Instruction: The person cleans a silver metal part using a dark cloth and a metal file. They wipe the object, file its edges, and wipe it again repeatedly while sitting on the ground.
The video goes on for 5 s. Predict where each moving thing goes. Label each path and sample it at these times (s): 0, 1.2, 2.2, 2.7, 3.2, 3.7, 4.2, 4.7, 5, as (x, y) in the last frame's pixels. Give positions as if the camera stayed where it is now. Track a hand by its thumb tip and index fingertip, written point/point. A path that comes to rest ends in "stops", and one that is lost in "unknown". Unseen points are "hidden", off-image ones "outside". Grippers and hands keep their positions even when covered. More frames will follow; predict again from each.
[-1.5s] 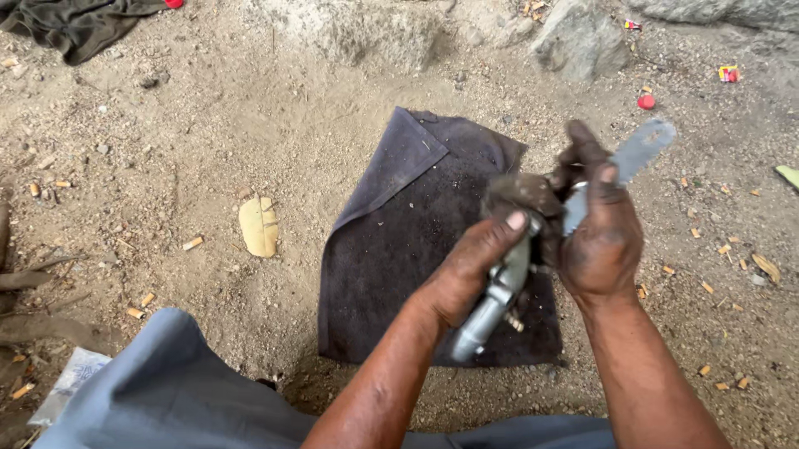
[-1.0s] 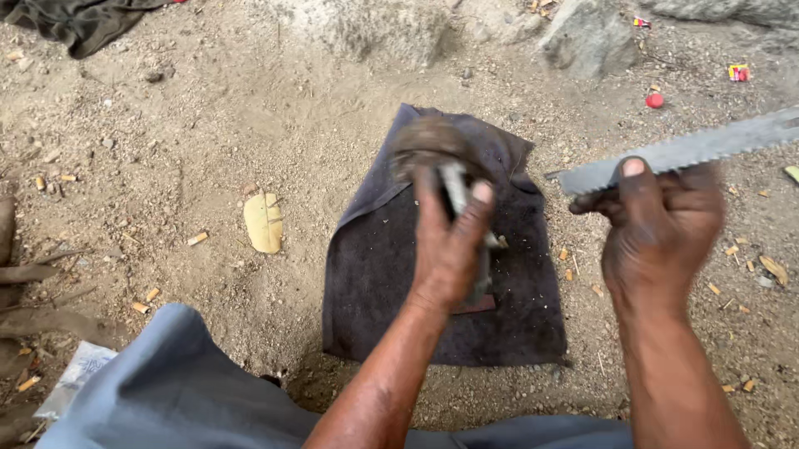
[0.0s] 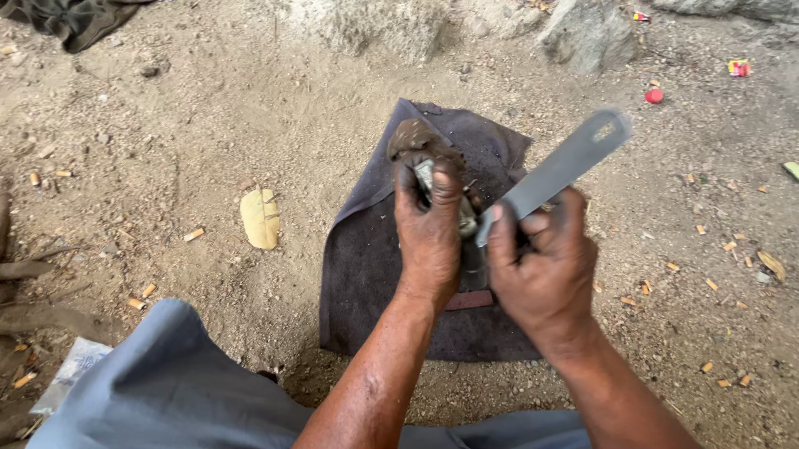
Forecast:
silver metal pipe housing: (459, 212) (464, 236) (461, 262) (462, 260) (461, 265) (469, 261) (469, 272) (461, 266) (469, 276)
dirty brown rag: (419, 142) (446, 154) (487, 196) (489, 202) (513, 232) (508, 239) (514, 206) (516, 226) (518, 239)
flat serrated metal blade: (556, 172) (513, 174) (507, 241) (603, 166) (496, 170) (564, 155) (525, 208) (494, 186) (625, 149)
left hand: (446, 175)/(442, 157) (432, 165)/(453, 167) (443, 164)/(480, 201) (449, 162)/(482, 198) (453, 168)/(491, 204) (457, 170)/(497, 212) (460, 178)/(496, 213) (452, 174)/(492, 206) (465, 185)/(513, 225)
right hand: (508, 206)/(537, 182) (492, 205)/(498, 188) (490, 233)/(483, 230) (529, 208)/(530, 195) (489, 230)/(490, 209) (503, 205)/(513, 189) (493, 216)/(503, 205) (474, 222)/(490, 214) (541, 191)/(554, 177)

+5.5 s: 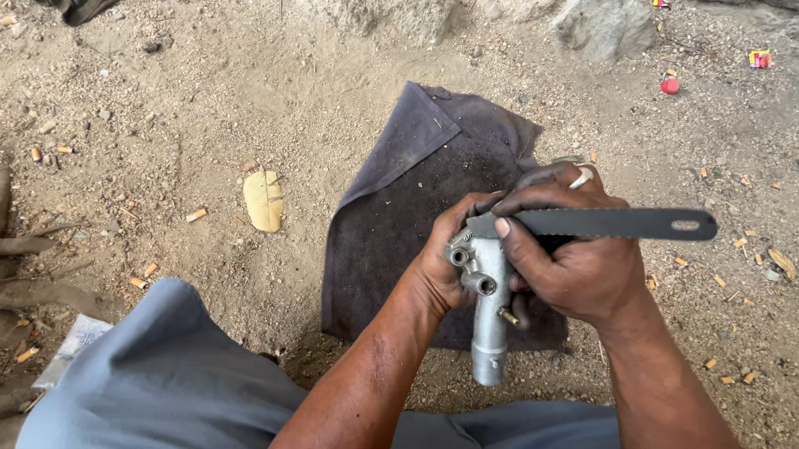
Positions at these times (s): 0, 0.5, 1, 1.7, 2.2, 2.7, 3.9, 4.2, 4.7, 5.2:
silver metal pipe housing: (488, 289) (486, 289) (489, 291) (488, 291) (482, 275) stops
dirty brown rag: (547, 219) (568, 212) (589, 204) (575, 202) (555, 179) (547, 181) (521, 229) (531, 198) (524, 211) (528, 198)
flat serrated metal blade: (593, 223) (577, 239) (585, 248) (571, 243) (590, 230) (578, 248) (607, 228) (605, 232) (613, 233) (598, 241)
left hand: (486, 190)/(526, 219) (483, 189)/(524, 219) (483, 196)/(527, 220) (477, 199)/(515, 221) (468, 180)/(506, 209) (472, 179)/(507, 208) (473, 182)/(520, 220) (474, 180)/(517, 223) (471, 180)/(520, 216) (473, 178)/(518, 222)
right hand: (501, 230)/(500, 214) (486, 224)/(490, 213) (493, 222)/(499, 214) (486, 229)/(491, 222) (502, 211)/(504, 201) (493, 217)/(502, 210) (513, 208)/(525, 192) (514, 210)/(524, 192) (521, 206)/(530, 191) (508, 210)/(522, 192)

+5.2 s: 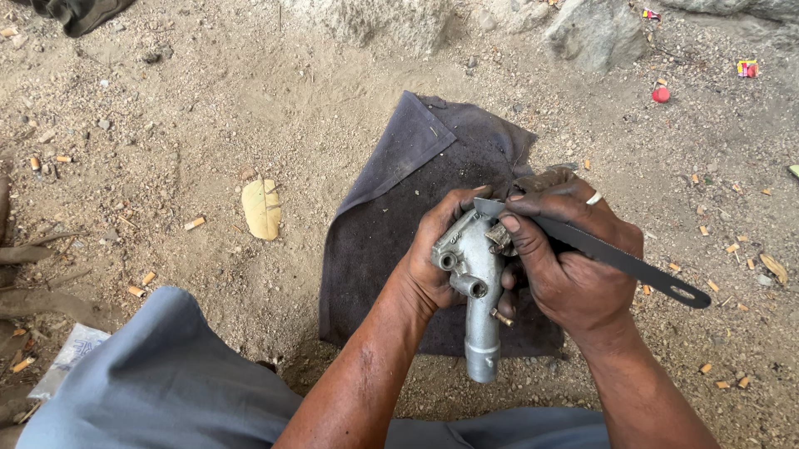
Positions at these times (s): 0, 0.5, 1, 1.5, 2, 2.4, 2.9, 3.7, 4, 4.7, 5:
silver metal pipe housing: (479, 284) (485, 284) (480, 280) (471, 276) (430, 248) (441, 252) (451, 263) (509, 218) (488, 192) (481, 163) (441, 164)
dirty brown rag: (524, 206) (522, 227) (523, 226) (553, 213) (514, 248) (509, 217) (519, 251) (584, 208) (566, 257) (534, 211) (480, 263)
flat serrated metal blade: (593, 248) (604, 242) (625, 246) (661, 190) (601, 206) (556, 218) stops
left hand: (470, 186)/(515, 229) (469, 189)/(521, 226) (474, 189)/(521, 226) (467, 189)/(507, 219) (415, 157)/(457, 179) (423, 184)/(485, 155) (455, 209)/(517, 169) (513, 192)/(516, 193) (489, 181)/(487, 168) (495, 170)/(485, 144) (444, 151)/(426, 119)
right hand: (505, 217)/(518, 201) (522, 213)/(525, 203) (539, 199)/(547, 189) (577, 168)/(585, 164) (536, 206)/(527, 195) (476, 236)/(476, 198) (477, 250)/(467, 209) (561, 172)/(564, 172) (583, 176)/(553, 167) (499, 214)/(500, 200) (495, 222)/(491, 213)

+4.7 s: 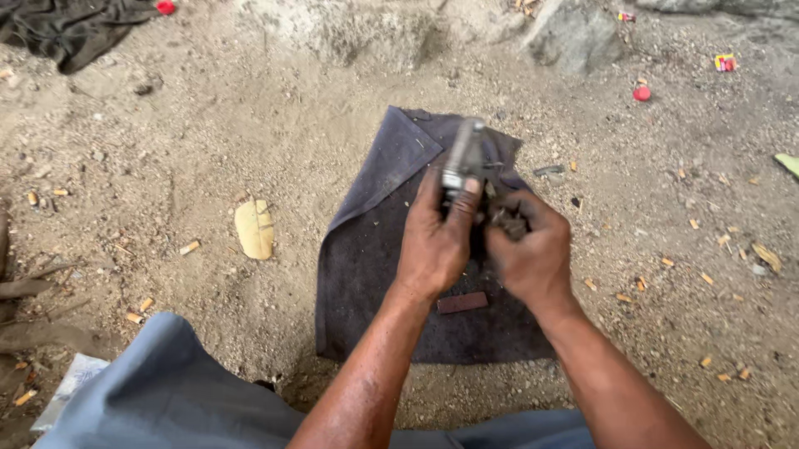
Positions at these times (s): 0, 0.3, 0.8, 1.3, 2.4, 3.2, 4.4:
silver metal pipe housing: (463, 175) (426, 178) (418, 181) (416, 208) (423, 241) (407, 233) (433, 230)
dirty brown rag: (506, 222) (467, 273) (480, 275) (455, 315) stops
flat serrated metal blade: (536, 225) (536, 225) (536, 225) (504, 231) (411, 227) (425, 240) (463, 247)
left hand: (476, 182)/(466, 156) (427, 165)/(409, 135) (433, 175)/(391, 112) (387, 155)/(382, 121) (382, 162)/(456, 158) (366, 155)/(432, 148) (383, 163)/(410, 152)
right hand: (486, 222)/(486, 208) (484, 230)/(481, 221) (515, 247)/(511, 244) (516, 244)/(517, 217) (446, 268)/(445, 225) (459, 270)/(452, 241) (460, 251)/(460, 230)

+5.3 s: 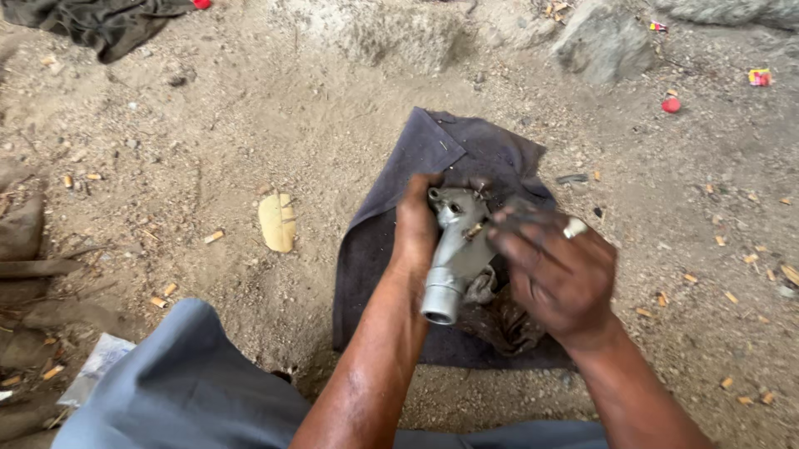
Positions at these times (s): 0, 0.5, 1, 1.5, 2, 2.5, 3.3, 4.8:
silver metal pipe housing: (454, 249) (423, 210) (421, 223) (487, 217) (417, 207) (429, 209) (363, 188) (465, 208)
dirty brown rag: (497, 318) (497, 318) (497, 318) (497, 318) (452, 305) (490, 265) (421, 375) (421, 375)
flat serrated metal blade: (524, 218) (466, 252) (457, 260) (515, 309) (518, 281) stops
left hand: (431, 173)/(480, 182) (379, 150)/(370, 120) (377, 151)/(377, 127) (503, 208)/(506, 160) (366, 155)/(378, 104) (398, 164)/(410, 112) (292, 164)/(310, 105) (428, 184)/(428, 143)
right hand: (510, 228)/(494, 231) (476, 296)/(471, 229) (468, 302)/(453, 235) (483, 257)/(487, 240) (459, 338)/(457, 297) (520, 235)/(508, 221) (417, 352)/(410, 341) (536, 207)/(525, 196)

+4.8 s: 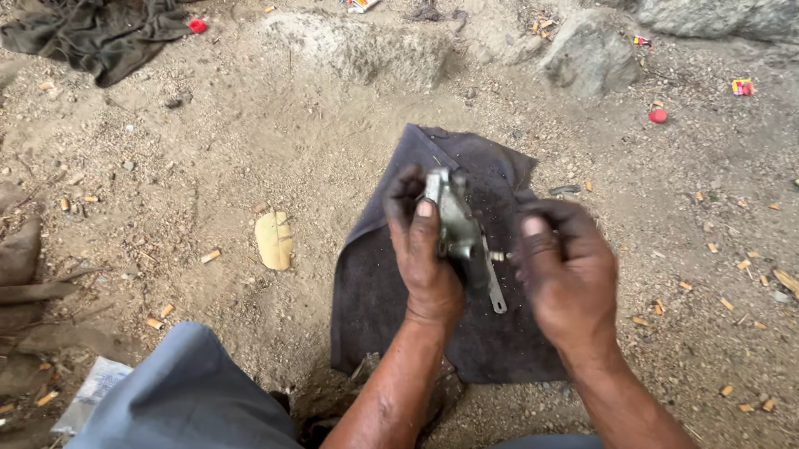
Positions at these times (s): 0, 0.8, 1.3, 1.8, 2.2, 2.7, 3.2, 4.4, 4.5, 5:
silver metal pipe housing: (457, 224) (518, 237) (492, 215) (496, 215) (523, 223) (516, 219) (509, 216) (504, 208) (514, 214) (503, 207)
reddish sandpaper strip: hidden hidden (535, 245) (524, 253) (549, 237) (540, 236) (532, 242) (524, 252) (538, 234) (530, 240)
left hand: (420, 203)/(419, 162) (498, 229)/(520, 204) (488, 227)/(481, 193) (502, 230)/(488, 204) (521, 245)/(507, 210) (519, 241)/(508, 207) (514, 242)/(504, 208) (512, 232)/(501, 197) (516, 239)/(505, 207) (509, 239)/(497, 204)
right hand: (526, 222)/(516, 211) (548, 202)/(542, 187) (531, 219)/(526, 207) (524, 225)/(525, 222) (561, 194)/(557, 199) (554, 202)/(547, 210) (543, 213)/(539, 217) (530, 227)/(532, 216) (548, 199)/(546, 211) (540, 205)/(537, 217)

